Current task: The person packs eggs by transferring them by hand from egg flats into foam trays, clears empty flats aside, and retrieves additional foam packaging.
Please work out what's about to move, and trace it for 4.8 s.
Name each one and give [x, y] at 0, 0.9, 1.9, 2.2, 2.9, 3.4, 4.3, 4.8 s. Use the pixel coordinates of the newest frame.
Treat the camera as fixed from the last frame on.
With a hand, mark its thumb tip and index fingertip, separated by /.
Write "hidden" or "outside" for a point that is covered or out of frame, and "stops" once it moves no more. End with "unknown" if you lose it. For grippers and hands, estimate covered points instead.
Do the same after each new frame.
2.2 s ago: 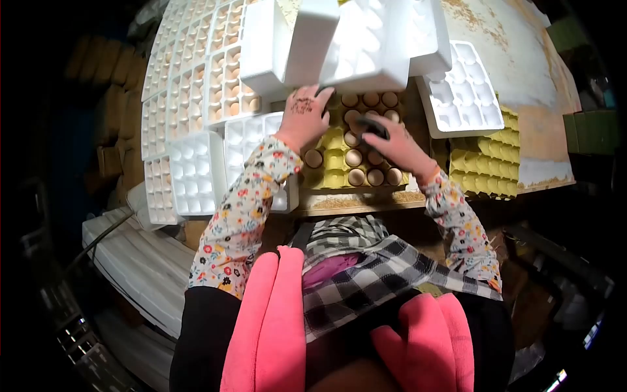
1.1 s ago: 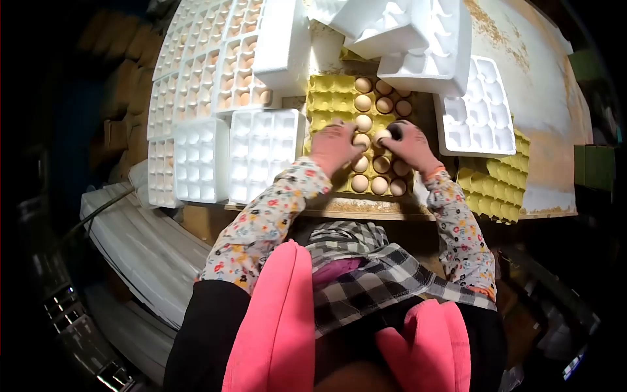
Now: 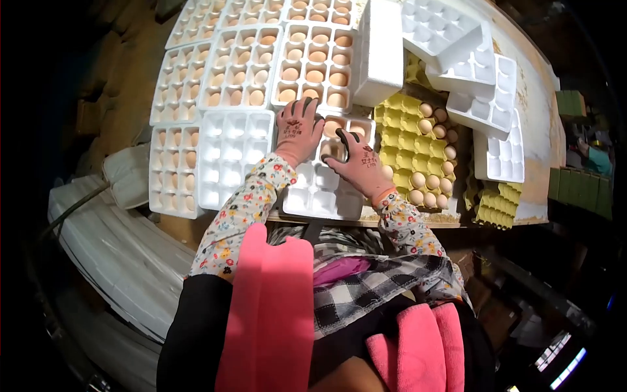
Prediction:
left hand: [322, 125]/[316, 102] [421, 180]/[414, 173] [304, 226]/[309, 200] [297, 190]/[310, 177] [399, 182]/[402, 165] [432, 140]/[424, 121] [264, 196]/[236, 181] [281, 202]/[257, 178]
right hand: [331, 158]/[340, 132] [462, 199]/[463, 189] [437, 191]/[440, 170] [336, 208]/[323, 189] [427, 210]/[432, 192] [446, 166]/[448, 147] [253, 156]/[249, 140] [360, 156]/[366, 138]

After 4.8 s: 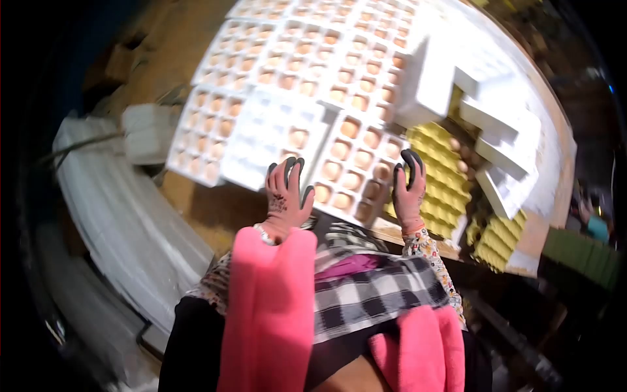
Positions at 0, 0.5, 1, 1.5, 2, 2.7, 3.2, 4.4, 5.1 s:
yellow egg flat: [436, 181] [436, 181] [436, 181] [436, 181] [436, 181] [436, 181] [436, 181] [436, 181] [449, 200]
empty yellow egg flats: [498, 238] [498, 238] [498, 238] [498, 238] [498, 238] [498, 238] [501, 233] [485, 217] [491, 221]
white foam tray: [511, 142] [511, 142] [511, 142] [511, 142] [511, 142] [511, 142] [511, 142] [523, 122] [515, 135]
white foam tray: [509, 188] [509, 188] [509, 188] [509, 188] [509, 188] [509, 188] [509, 188] [535, 155] [517, 170]
left hand: [311, 192]/[297, 163] [453, 179]/[466, 162] [472, 167]/[466, 155] [452, 184]/[454, 167] [294, 122]/[273, 109] [260, 115]/[262, 99] [401, 142]/[383, 94] [525, 163]/[535, 160] [447, 239]/[460, 214]
right hand: [396, 168]/[404, 153] [468, 208]/[476, 198] [491, 183]/[488, 174] [460, 193]/[469, 179] [437, 180]/[435, 167] [269, 132]/[280, 112] [482, 230]/[495, 227] [504, 255]/[506, 255] [482, 258]/[491, 251]

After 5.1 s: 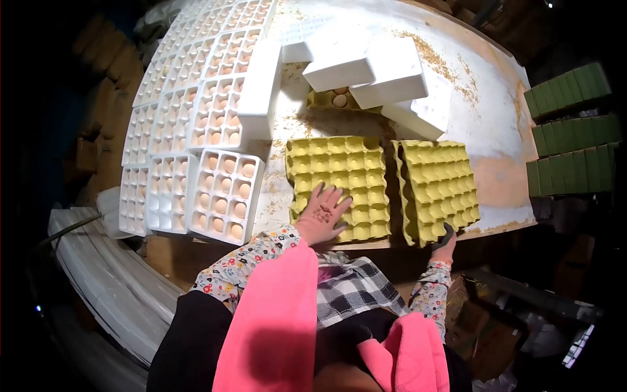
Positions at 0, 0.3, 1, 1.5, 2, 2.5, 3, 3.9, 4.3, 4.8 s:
yellow egg flat: [338, 186] [341, 193] [345, 180] [339, 168] [178, 336] [388, 350] [379, 352] [384, 359] stops
empty yellow egg flats: [439, 189] [460, 237] [350, 174] [339, 160] [176, 326] [389, 349] [379, 349] [385, 360] stops
left hand: [344, 228]/[348, 196] [308, 223]/[305, 191] [248, 192]/[224, 176] [293, 238]/[267, 210] [219, 361]/[208, 360] [407, 341]/[411, 344] [405, 360]/[409, 363] [332, 390]/outside [271, 352]/[277, 344] [282, 334]/[285, 327]
right hand: [434, 234]/[442, 222] [425, 289]/[438, 279] [386, 184]/[385, 175] [375, 178]/[368, 175] [170, 332]/[167, 320] [209, 364]/[213, 359] outside [239, 384]/[241, 377] [247, 347]/[249, 350] [249, 335]/[251, 339]

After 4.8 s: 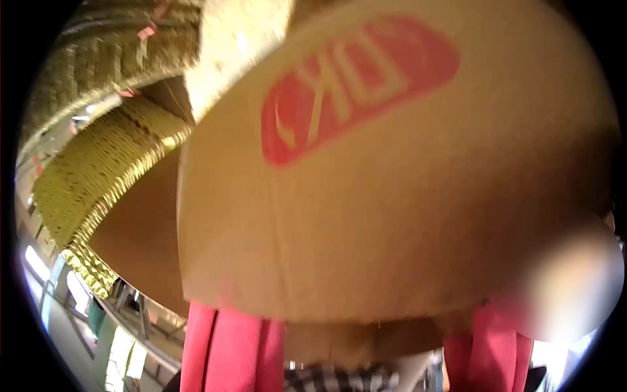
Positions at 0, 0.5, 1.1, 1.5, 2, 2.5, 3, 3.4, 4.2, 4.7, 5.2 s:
stack of yellow flats with eggs: [378, 184] [389, 201] outside outside outside [208, 378] [206, 375] [206, 375] [206, 375] [207, 379] [210, 384]
left hand: [303, 198]/[300, 191] [287, 166]/[290, 159] outside outside outside outside outside outside outside outside outside
right hand: [442, 154]/[445, 126] [437, 249]/[451, 223] outside/[234, 382] outside outside/[173, 382] [186, 379]/[190, 375] outside outside outside outside outside

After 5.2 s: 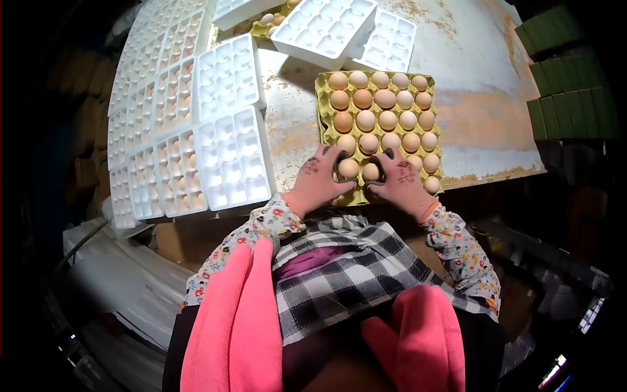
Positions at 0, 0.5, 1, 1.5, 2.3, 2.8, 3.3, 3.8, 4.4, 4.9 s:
brown egg: [348, 169] [319, 142] [146, 210] [147, 209] hidden hidden hidden hidden hidden hidden
brown egg: [371, 172] [371, 144] [143, 190] [195, 150] [209, 154] stops
brown egg: hidden hidden hidden hidden hidden [409, 188] [408, 165] [428, 133] [308, 155] [245, 123]
pale egg: hidden hidden hidden hidden [388, 188] [397, 189] [402, 187] [399, 168] [220, 156] [223, 142]
left hand: [347, 179]/[343, 149] [317, 162]/[303, 132] [147, 217]/[137, 206] [138, 189]/[131, 181] [240, 187]/[227, 165] [388, 204]/[397, 182] [402, 197]/[405, 171] [397, 184]/[393, 159] [228, 164]/[211, 151] [231, 118]/[222, 105]
right hand: [373, 182]/[377, 157] [379, 157]/[370, 125] [143, 200]/[139, 180] [184, 160]/[193, 143] [390, 191]/[403, 169] [417, 201]/[415, 179] [419, 179]/[418, 158] [429, 151]/[430, 131] [311, 169]/[305, 133] [238, 167]/[241, 141]

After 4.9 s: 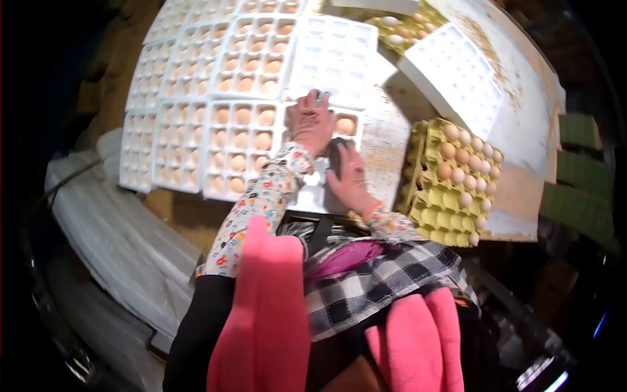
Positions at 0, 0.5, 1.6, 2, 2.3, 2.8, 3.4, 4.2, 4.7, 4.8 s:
pale egg: [320, 139] [319, 123] [319, 123] [319, 123] [319, 123] [319, 123] hidden hidden hidden hidden
pale egg: hidden hidden hidden hidden hidden hidden [487, 152] [484, 148] [358, 93] [335, 90]
pale egg: hidden hidden hidden hidden hidden hidden hidden [510, 178] [473, 148] [419, 113]
left hand: [334, 116]/[327, 95] [445, 187]/[454, 172] [430, 207]/[419, 179] [304, 191]/[295, 164] [295, 191]/[286, 167] [324, 194]/[321, 167] [481, 165]/[487, 147] [491, 157]/[488, 143] [371, 106]/[340, 90] [342, 100]/[319, 85]
right hand: [327, 172]/[340, 146] [454, 189]/[463, 169] [467, 150]/[469, 131] [334, 197]/[335, 170] [318, 217]/[322, 186] [352, 90]/[359, 79] [512, 178]/[515, 165] [512, 179]/[505, 168] [478, 159]/[476, 139] [425, 124]/[423, 100]

